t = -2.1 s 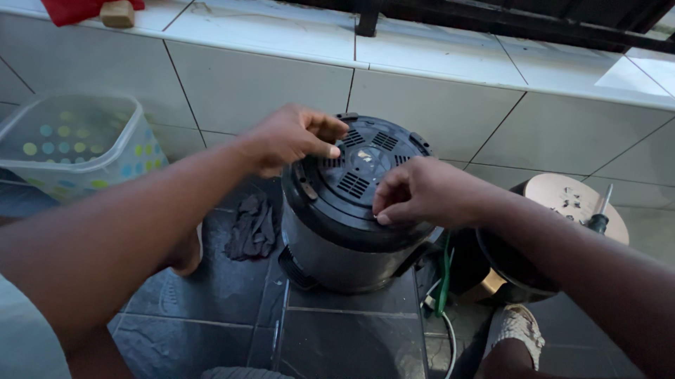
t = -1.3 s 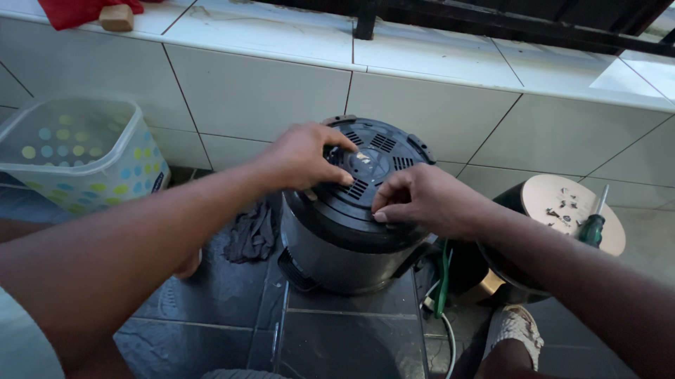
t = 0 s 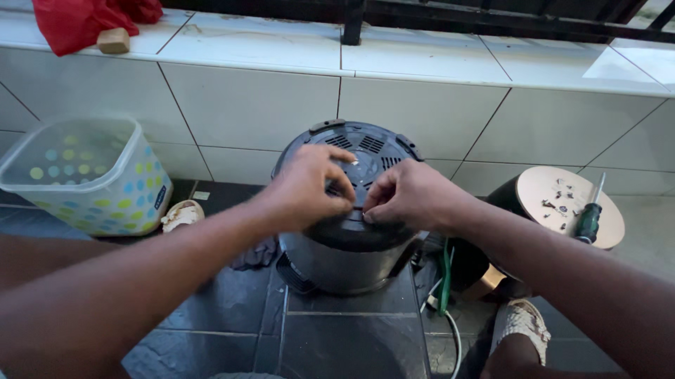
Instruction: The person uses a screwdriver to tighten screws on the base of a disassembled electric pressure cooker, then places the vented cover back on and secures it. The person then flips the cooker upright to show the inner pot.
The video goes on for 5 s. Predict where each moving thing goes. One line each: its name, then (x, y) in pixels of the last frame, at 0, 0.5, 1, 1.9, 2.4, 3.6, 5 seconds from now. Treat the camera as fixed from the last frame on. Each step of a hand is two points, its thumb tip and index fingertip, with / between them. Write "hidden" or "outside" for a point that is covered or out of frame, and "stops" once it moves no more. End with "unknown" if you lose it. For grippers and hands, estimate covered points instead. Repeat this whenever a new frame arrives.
green-handled screwdriver: (591, 214) (591, 214) (591, 214) (592, 213) (592, 213) (500, 85) (419, 119)
left hand: (345, 208)/(348, 199) (342, 194)/(341, 183) (353, 208)/(350, 192) (359, 220)/(349, 202) (346, 219)/(336, 202) (356, 213)/(357, 208) (353, 216)/(357, 208)
right hand: (371, 218)/(370, 213) (376, 217)/(374, 213) (374, 218)/(363, 209) (557, 200)/(543, 187) (573, 233)/(574, 227) (551, 41)/(552, 45) (441, 78)/(435, 62)

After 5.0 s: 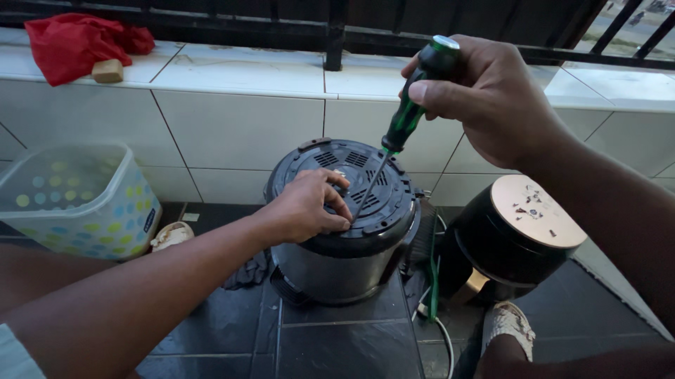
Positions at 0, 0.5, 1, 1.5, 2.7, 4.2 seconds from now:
green-handled screwdriver: (399, 131) (394, 125) (387, 124) (386, 136) (362, 136) (524, 133)
left hand: (344, 228)/(347, 220) (343, 228)/(345, 220) (352, 228)/(351, 212) (349, 216)/(358, 201) (385, 182)/(389, 173) (356, 191)/(341, 158)
right hand: (416, 97)/(411, 83) (393, 99)/(396, 37) (365, 109)/(387, 71) (380, 87)/(403, 73) (344, 103)/(366, 57) (546, 131)/(535, 143)

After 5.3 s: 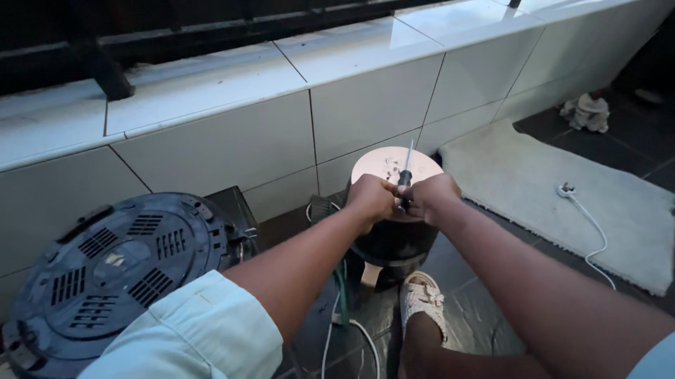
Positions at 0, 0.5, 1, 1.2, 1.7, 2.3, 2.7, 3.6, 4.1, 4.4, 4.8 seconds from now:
steel and black electric pressure cooker: (121, 290) (121, 290) (166, 311) (179, 300) (153, 315) (147, 248) (84, 234) (143, 220) (174, 238) (180, 240) (196, 241)
green-handled screwdriver: (406, 177) (402, 197) stops
left hand: (400, 204)/(400, 194) (253, 178)/(237, 164) (149, 247)/(153, 265) (155, 242)/(170, 259) (92, 229)/(174, 259) (100, 217)/(177, 217) (64, 216)/(146, 195) (96, 270)/(136, 238) (119, 287)/(117, 244) (117, 288)/(120, 247) (91, 278)/(143, 263)
right hand: (402, 186)/(410, 186) (305, 175)/(310, 194) (281, 201)/(288, 211) (300, 201)/(303, 209) (256, 179)/(260, 234) (273, 190)/(284, 154) (245, 224)/(237, 109) (286, 230)/(269, 158) (289, 254)/(275, 192) (284, 251)/(277, 192) (312, 230)/(295, 221)

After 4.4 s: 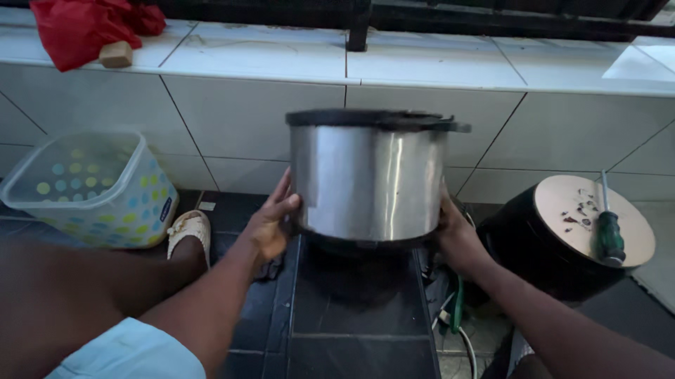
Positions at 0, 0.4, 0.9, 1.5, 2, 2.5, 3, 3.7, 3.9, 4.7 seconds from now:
steel and black electric pressure cooker: (366, 179) (356, 187) (371, 206) (367, 208) (372, 181) (370, 177) (358, 190) stops
left hand: (293, 196)/(291, 168) (270, 181)/(293, 188) (279, 195)/(311, 202) (318, 172)/(326, 179) (283, 144)/(306, 145) (225, 121)/(303, 130) (237, 109)/(307, 138) (244, 76)/(290, 106) (244, 83)/(313, 135) (333, 91)/(303, 78)
right hand: (420, 231)/(431, 176) (436, 225)/(424, 209) (428, 250)/(418, 242) (424, 175)/(426, 183) (490, 162)/(446, 158) (496, 154)/(448, 154) (492, 141)/(438, 153) (530, 107)/(464, 109) (501, 109)/(433, 121) (473, 96)/(445, 93)

